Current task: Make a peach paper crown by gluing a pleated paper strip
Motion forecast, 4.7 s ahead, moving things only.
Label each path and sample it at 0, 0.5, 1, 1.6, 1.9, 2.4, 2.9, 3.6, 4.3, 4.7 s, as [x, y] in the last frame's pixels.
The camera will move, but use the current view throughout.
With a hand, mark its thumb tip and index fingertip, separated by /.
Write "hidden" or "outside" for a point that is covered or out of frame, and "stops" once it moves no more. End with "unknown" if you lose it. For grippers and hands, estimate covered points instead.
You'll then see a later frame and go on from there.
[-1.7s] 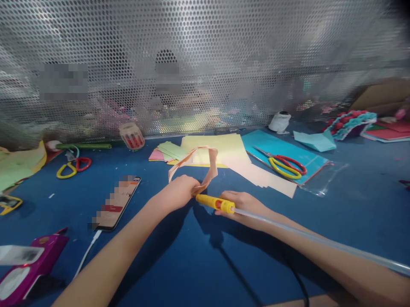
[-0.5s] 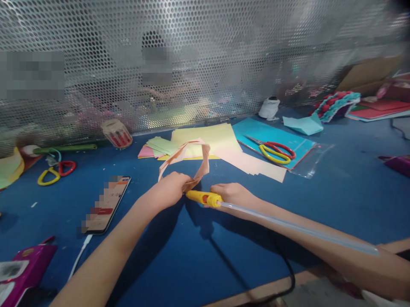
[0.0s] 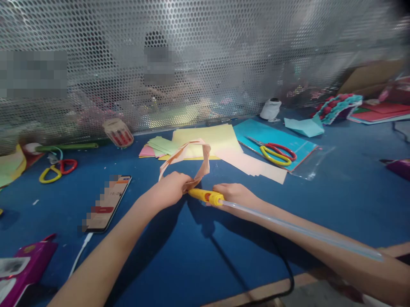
peach pleated paper crown: [187, 163] [190, 165] [194, 169] [187, 166] [186, 167] [179, 164] [192, 169] [202, 175] stops
yellow hot glue gun: [207, 197] [212, 194] [213, 198] [221, 187] [235, 171] [241, 168] [245, 171] stops
left hand: [183, 189]/[190, 195] [185, 188]/[192, 188] [184, 193]/[191, 196] [182, 191]/[183, 190] [189, 184]/[188, 191] [175, 188]/[175, 187] [183, 188]/[186, 192] [199, 197]/[205, 203] [204, 202]/[209, 205] [205, 201]/[207, 208]
right hand: [208, 204]/[215, 200] [215, 202]/[221, 200] [218, 203]/[222, 202] [219, 197]/[229, 199] [231, 179]/[235, 191] [235, 167]/[247, 184] [244, 161]/[260, 175] [211, 200]/[202, 186] [218, 199]/[204, 180] [221, 198]/[204, 176]

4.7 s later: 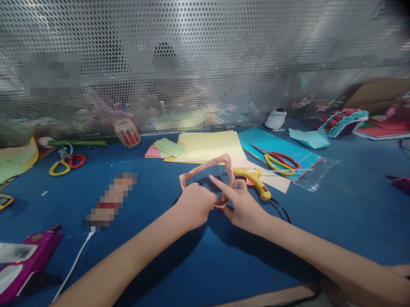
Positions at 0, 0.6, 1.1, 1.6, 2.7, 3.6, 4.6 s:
peach pleated paper crown: [208, 178] [202, 179] [201, 176] [199, 177] [203, 180] [202, 180] [197, 179]
yellow hot glue gun: [252, 177] [252, 177] [250, 175] [266, 155] [235, 192] [240, 190] [247, 187]
left hand: [209, 204]/[210, 210] [196, 194]/[196, 192] [212, 198]/[203, 172] [199, 201]/[207, 185] [206, 203]/[209, 198] [206, 201]/[207, 202] [204, 200]/[205, 202]
right hand: [224, 202]/[210, 179] [224, 199]/[214, 187] [248, 184]/[269, 189] [255, 174]/[252, 171] [240, 196]/[240, 193] [244, 192]/[244, 191] [245, 189]/[245, 186]

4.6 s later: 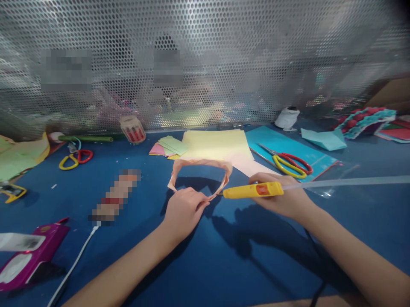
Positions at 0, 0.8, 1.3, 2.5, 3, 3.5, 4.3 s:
yellow hot glue gun: [254, 190] [259, 175] [254, 184] [244, 196] [247, 195] [249, 192] [250, 190]
left hand: [207, 201]/[208, 203] [198, 204]/[207, 176] [198, 202]/[209, 184] [208, 205]/[208, 209] [208, 204]/[208, 210] [208, 202]/[210, 203] [209, 201]/[208, 207]
right hand: [252, 191]/[251, 188] [255, 182]/[259, 182] [251, 191]/[250, 187] [248, 198]/[243, 193] [250, 197]/[243, 192] [249, 195]/[247, 191] [249, 193]/[248, 191]

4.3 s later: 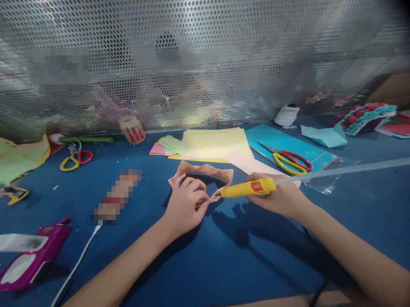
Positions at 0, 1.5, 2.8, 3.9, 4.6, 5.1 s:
yellow hot glue gun: [250, 188] [245, 196] [254, 198] [252, 199] [252, 198] [256, 203]
left hand: [209, 199]/[208, 205] [216, 205]/[214, 199] [214, 201]/[213, 209] [210, 200]/[210, 207] [218, 204]/[218, 192] [211, 206]/[219, 180]
right hand: [249, 191]/[248, 189] [247, 196]/[246, 193] [256, 193]/[251, 190] [252, 195]/[250, 195] [253, 194]/[246, 190] [253, 199]/[252, 196]

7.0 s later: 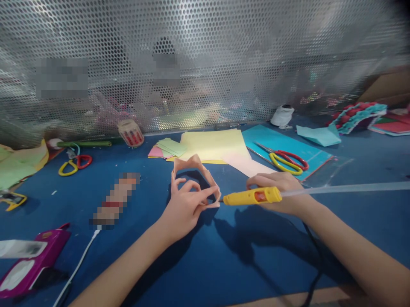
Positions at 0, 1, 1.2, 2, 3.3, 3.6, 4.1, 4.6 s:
peach pleated paper crown: [196, 180] [202, 181] [203, 181] [203, 184] [197, 180] [196, 180] [207, 180] [208, 181]
yellow hot glue gun: [254, 197] [247, 199] [243, 202] [250, 204] [253, 199] [253, 198] [248, 200] [244, 195]
left hand: [201, 202]/[219, 189] [206, 199]/[217, 197] [207, 199]/[217, 199] [213, 210]/[212, 207] [212, 211]/[217, 193] [213, 207]/[210, 204] [211, 212]/[212, 211] [214, 210]/[213, 208]
right hand: [254, 192]/[250, 190] [248, 195]/[244, 193] [243, 198]/[240, 197] [248, 202]/[246, 194] [254, 193]/[247, 190] [254, 193]/[247, 190] [248, 197]/[243, 193] [247, 198]/[242, 192]

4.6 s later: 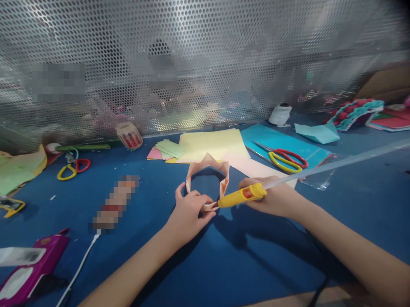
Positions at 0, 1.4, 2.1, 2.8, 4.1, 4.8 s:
peach pleated paper crown: [208, 182] [207, 182] [209, 183] [219, 180] stops
yellow hot glue gun: [243, 195] [252, 194] [252, 193] [248, 196] [251, 194] [244, 197]
left hand: [214, 211]/[213, 209] [213, 208]/[208, 215] [205, 207]/[207, 212] [209, 207]/[220, 191] [212, 205]/[211, 207] [212, 207]/[210, 206]
right hand: [247, 198]/[242, 192] [252, 193]/[249, 189] [252, 191]/[249, 188] [249, 195]/[243, 192] [251, 192]/[247, 191] [245, 194]/[241, 191]

